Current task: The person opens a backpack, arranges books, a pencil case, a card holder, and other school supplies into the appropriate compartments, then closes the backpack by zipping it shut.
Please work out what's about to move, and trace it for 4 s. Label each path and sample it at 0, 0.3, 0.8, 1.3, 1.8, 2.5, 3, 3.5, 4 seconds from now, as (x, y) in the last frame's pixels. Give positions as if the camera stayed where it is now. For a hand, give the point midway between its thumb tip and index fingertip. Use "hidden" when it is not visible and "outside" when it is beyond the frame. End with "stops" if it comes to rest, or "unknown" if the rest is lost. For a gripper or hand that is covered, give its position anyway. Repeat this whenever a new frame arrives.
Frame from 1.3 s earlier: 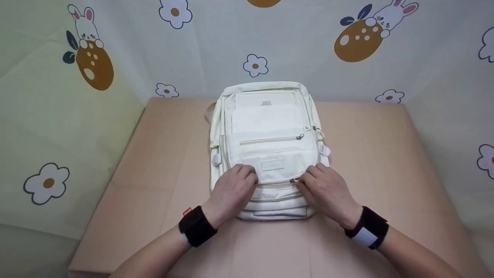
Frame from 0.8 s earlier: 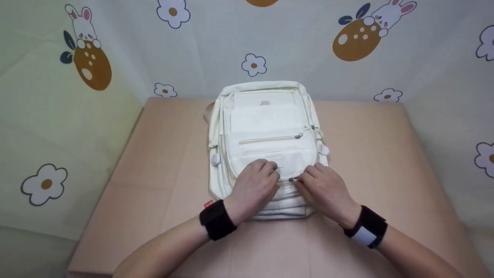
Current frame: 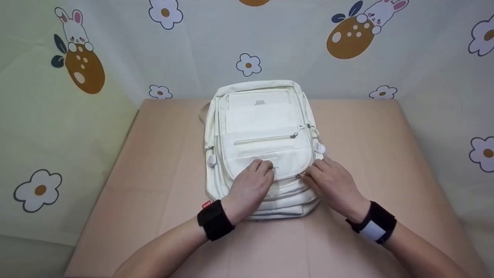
left hand: (261, 179) (261, 179) (277, 178) (291, 173) stops
right hand: (303, 179) (315, 169) (316, 167) (314, 166) (315, 161) (313, 146) (312, 141) (308, 132) (312, 130)

